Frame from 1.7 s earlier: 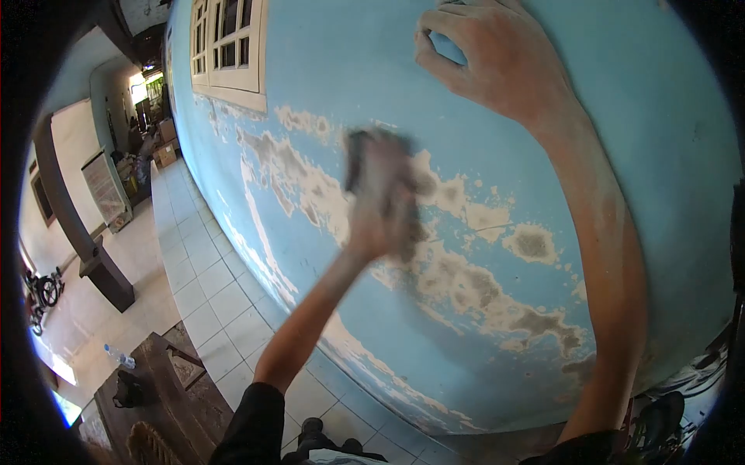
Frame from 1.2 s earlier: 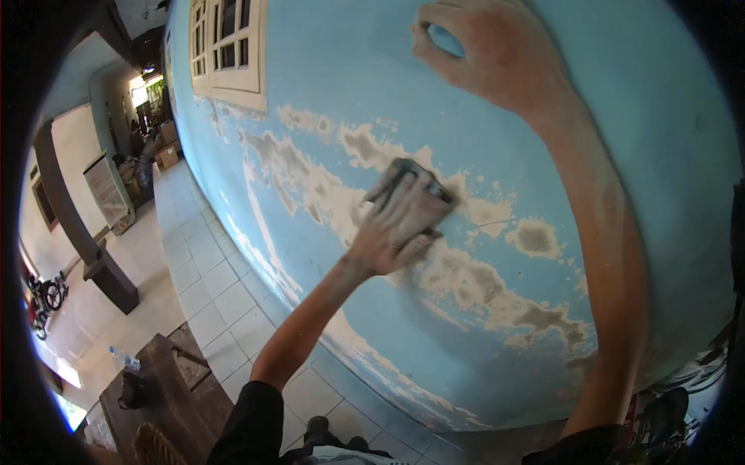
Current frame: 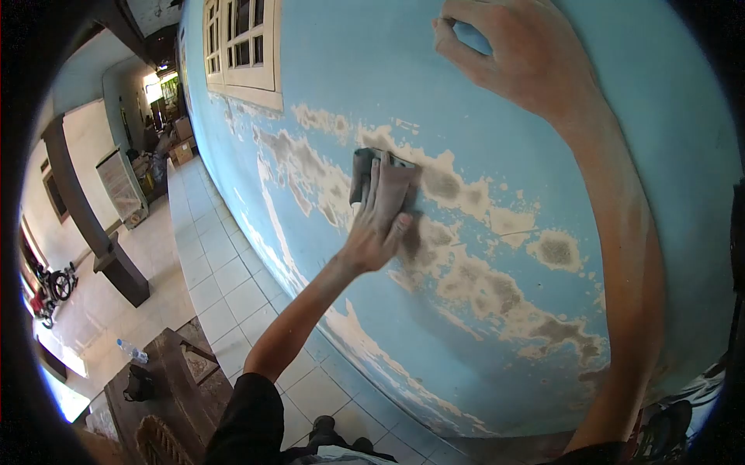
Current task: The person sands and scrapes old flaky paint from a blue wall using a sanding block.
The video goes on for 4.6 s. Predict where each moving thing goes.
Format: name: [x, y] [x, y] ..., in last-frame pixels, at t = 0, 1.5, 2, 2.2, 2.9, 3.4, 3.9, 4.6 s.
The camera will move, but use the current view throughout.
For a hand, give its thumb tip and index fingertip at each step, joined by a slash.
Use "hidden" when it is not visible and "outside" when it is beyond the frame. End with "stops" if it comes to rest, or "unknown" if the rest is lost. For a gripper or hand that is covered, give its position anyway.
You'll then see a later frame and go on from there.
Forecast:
folded gray sandpaper: [383, 178] [456, 210] [444, 268] [444, 195] [499, 288] [505, 300] [494, 293] [523, 242]
left hand: [407, 215]/[391, 164] [483, 250]/[488, 206] [468, 302]/[463, 252] [471, 245]/[460, 189] [510, 327]/[521, 283] [504, 349]/[533, 314] [464, 314]/[496, 305] [391, 76]/[396, 28]
right hand: [451, 28]/[468, 27] [444, 23]/[465, 23] [448, 32]/[474, 35] [447, 35]/[475, 38] [447, 34]/[468, 33] [463, 48]/[475, 45] [483, 322]/[487, 277] [523, 275]/[511, 238]

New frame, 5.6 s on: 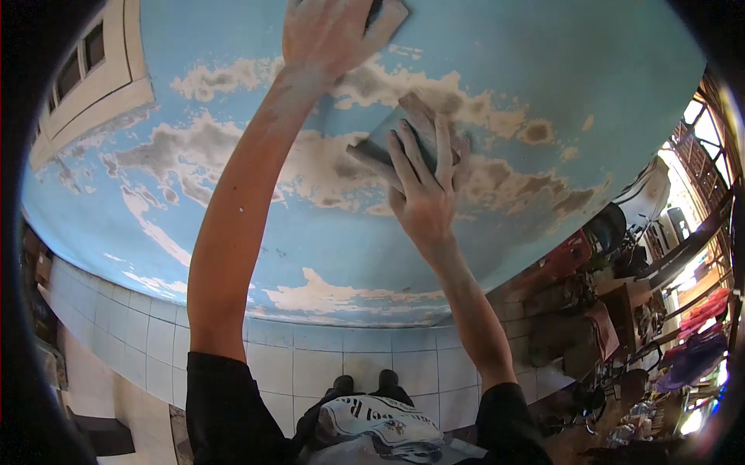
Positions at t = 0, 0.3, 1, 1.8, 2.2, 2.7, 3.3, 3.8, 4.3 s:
folded gray sandpaper: [407, 142] [536, 144] [489, 152] [477, 132] [520, 148] [513, 147] [479, 125] [524, 136] [511, 141]
left hand: outside outside outside outside outside outside outside outside [418, 66]/[455, 32]
right hand: [401, 176]/[391, 140] [503, 152]/[527, 131] [461, 168]/[486, 142] [440, 156]/[463, 124] [505, 177]/[527, 161] [481, 168]/[497, 147] [450, 148]/[485, 124] [483, 151]/[511, 126] [459, 163]/[474, 131]

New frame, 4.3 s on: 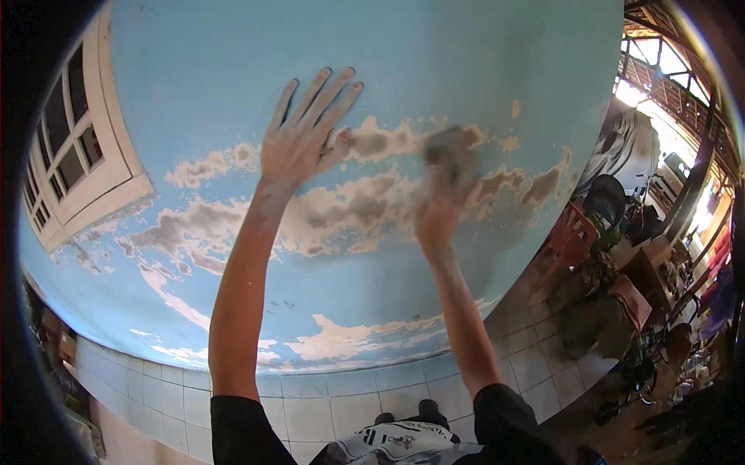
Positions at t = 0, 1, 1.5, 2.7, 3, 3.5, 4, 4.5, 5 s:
folded gray sandpaper: [449, 153] [494, 172] [486, 161] [426, 165] [456, 154] [507, 149] [425, 173] [507, 167] [472, 178]
left hand: [337, 122]/[356, 84] [343, 180]/[358, 149] [342, 176]/[357, 146] [342, 181]/[355, 151] [341, 181]/[358, 150] [340, 179]/[356, 148] [348, 182]/[354, 152] [341, 178]/[356, 147] [350, 194]/[361, 164]
right hand: [410, 188]/[412, 156] [440, 189]/[464, 166] [462, 192]/[470, 163] [395, 196]/[402, 163] [418, 179]/[434, 152] [464, 164]/[472, 140] [422, 191]/[427, 168] [481, 180]/[495, 156] [451, 205]/[455, 172]

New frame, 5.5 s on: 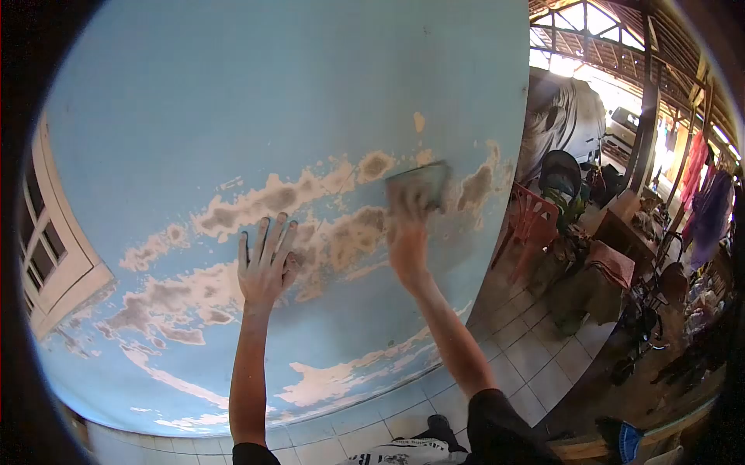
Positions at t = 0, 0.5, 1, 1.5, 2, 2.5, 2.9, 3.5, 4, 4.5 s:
folded gray sandpaper: [418, 189] [448, 170] [409, 176] [461, 151] [419, 151] [429, 139] [370, 210] [426, 178] [392, 220] [428, 245]
left hand: [283, 252]/[291, 223] [285, 252]/[291, 223] [283, 252]/[291, 224] [281, 252]/[292, 223] [282, 253]/[291, 225] [283, 251]/[290, 224] [282, 252]/[291, 224] [303, 251]/[315, 221] [314, 246]/[326, 216] [318, 245]/[328, 216]
right hand: [391, 217]/[393, 186] [423, 190]/[427, 156] [381, 191]/[386, 162] [431, 154]/[440, 133] [391, 165]/[398, 141] [400, 150]/[408, 129] [365, 213]/[363, 191] [392, 201]/[404, 177] [382, 249]/[385, 223] [406, 260]/[415, 238]

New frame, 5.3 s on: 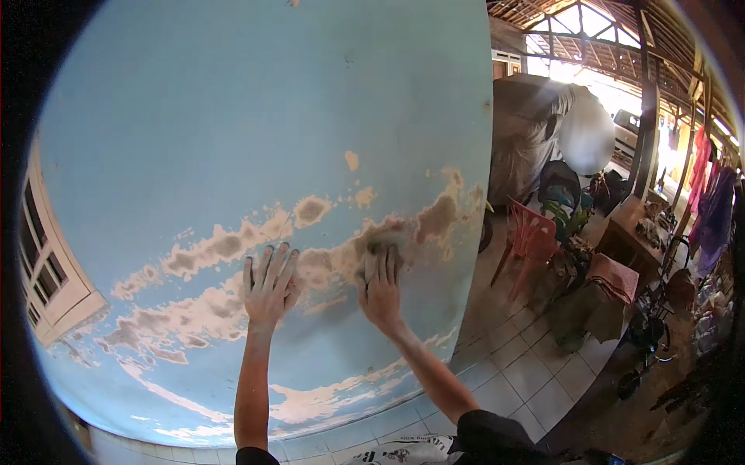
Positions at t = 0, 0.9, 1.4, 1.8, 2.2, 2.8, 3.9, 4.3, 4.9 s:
folded gray sandpaper: [383, 251] [450, 191] [461, 179] [465, 168] [482, 160] [466, 191] [426, 272] [475, 240] [397, 275]
right hand: [368, 266]/[386, 240] [424, 219]/[439, 193] [442, 203]/[450, 181] [447, 191]/[451, 167] [460, 178]/[472, 155] [444, 211]/[453, 188] [426, 293]/[419, 267] [464, 238]/[473, 232] [369, 292]/[382, 268]

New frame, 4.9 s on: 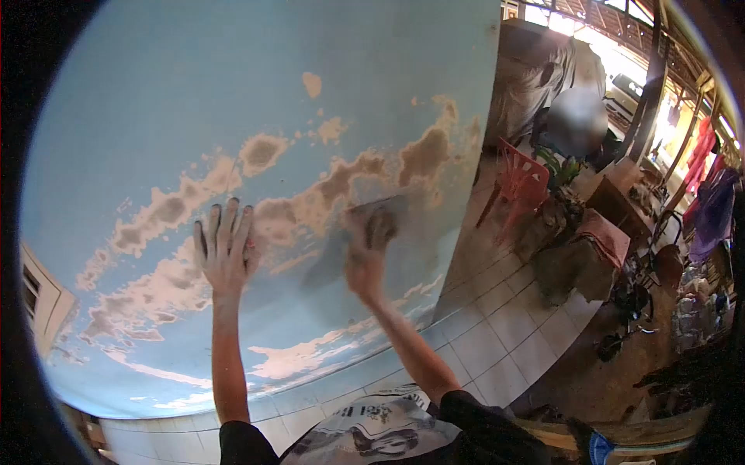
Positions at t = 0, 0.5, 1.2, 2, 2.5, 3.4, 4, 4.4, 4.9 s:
folded gray sandpaper: [376, 222] [412, 210] [413, 212] [341, 178] [351, 194] [345, 194] [318, 183] [314, 177] [300, 182]
left hand: [244, 237]/[246, 207] [246, 241]/[257, 210] [246, 239]/[256, 209] [247, 241]/[256, 212] [258, 237]/[255, 211] [254, 234]/[254, 211] [265, 238]/[258, 212] [262, 235]/[255, 213] [246, 240]/[244, 218]
right hand: [344, 243]/[359, 214] [385, 222]/[405, 204] [382, 227]/[397, 204] [316, 205]/[314, 180] [320, 215]/[317, 191] [307, 219]/[304, 211] [293, 213]/[290, 199] [294, 213]/[292, 198] [272, 220]/[264, 212]

